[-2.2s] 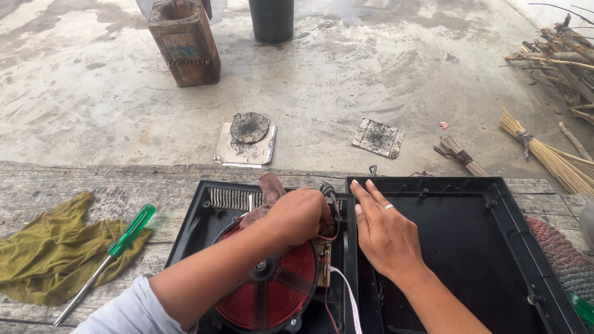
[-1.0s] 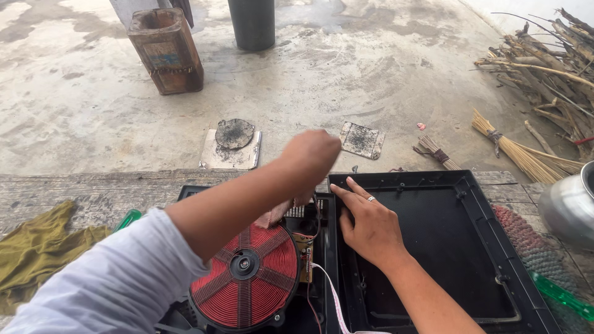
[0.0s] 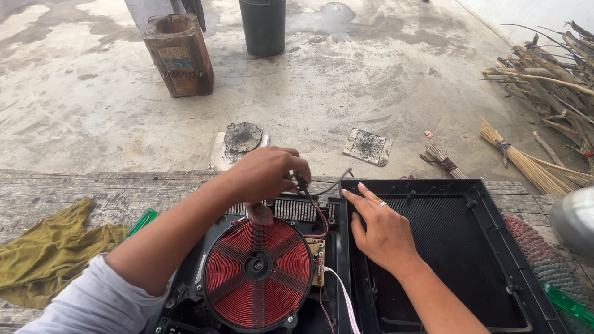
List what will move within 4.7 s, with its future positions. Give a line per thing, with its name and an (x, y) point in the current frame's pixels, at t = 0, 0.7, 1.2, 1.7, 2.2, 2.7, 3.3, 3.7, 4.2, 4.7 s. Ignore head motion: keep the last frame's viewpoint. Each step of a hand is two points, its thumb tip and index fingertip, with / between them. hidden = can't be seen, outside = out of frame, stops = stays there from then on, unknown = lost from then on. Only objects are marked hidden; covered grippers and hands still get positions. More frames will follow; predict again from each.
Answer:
small brown cleaning rag: (260, 212) (345, 202) (324, 214) (324, 205) hidden hidden (278, 214) (284, 214) (277, 218) (292, 182)
short black power cord stub: (304, 187) (310, 181) (313, 176) stops
left hand: (296, 191)/(305, 182) (343, 212)/(338, 191) (321, 208)/(325, 201) (322, 208)/(323, 195) (323, 206)/(326, 191) (329, 193)/(327, 189) (332, 221)/(334, 209) (326, 239)/(318, 237) (325, 225)/(319, 228) (280, 164)/(285, 167)
right hand: (357, 216)/(347, 193) (349, 216)/(352, 199) (343, 219)/(345, 192) (346, 218)/(346, 191) (348, 219)/(348, 192) (347, 216)/(346, 190) (344, 217)/(346, 190) (341, 217)/(346, 191) (339, 215)/(344, 189) (345, 211)/(347, 186)

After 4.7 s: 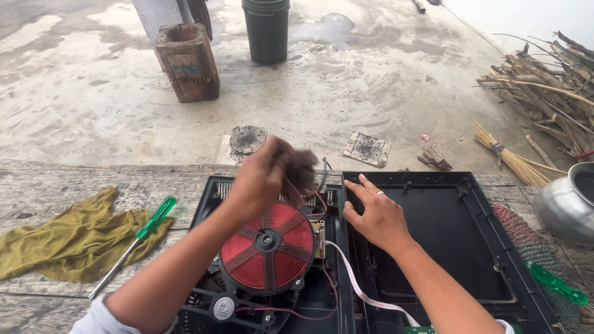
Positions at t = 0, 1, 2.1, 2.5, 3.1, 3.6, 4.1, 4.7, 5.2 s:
small brown cleaning rag: (299, 173) (177, 210) (159, 231) stops
short black power cord stub: (323, 178) (323, 178) (323, 178) (323, 178) (323, 178) (323, 178) (323, 178) (305, 171) (322, 175)
left hand: (288, 158)/(292, 160) (168, 206)/(179, 200) (204, 228)/(215, 211) (205, 317)/(217, 247) (237, 282)/(216, 198) (156, 257)/(164, 218) (284, 181)/(274, 157) (304, 194)/(296, 168) (303, 192)/(295, 168)
right hand: (346, 205)/(348, 182) (372, 209)/(368, 183) (359, 189)/(359, 166) (339, 204)/(331, 174) (333, 236)/(339, 199) (337, 265)/(334, 237) (298, 167)/(295, 155) (296, 169)/(295, 155) (316, 163)/(307, 161)

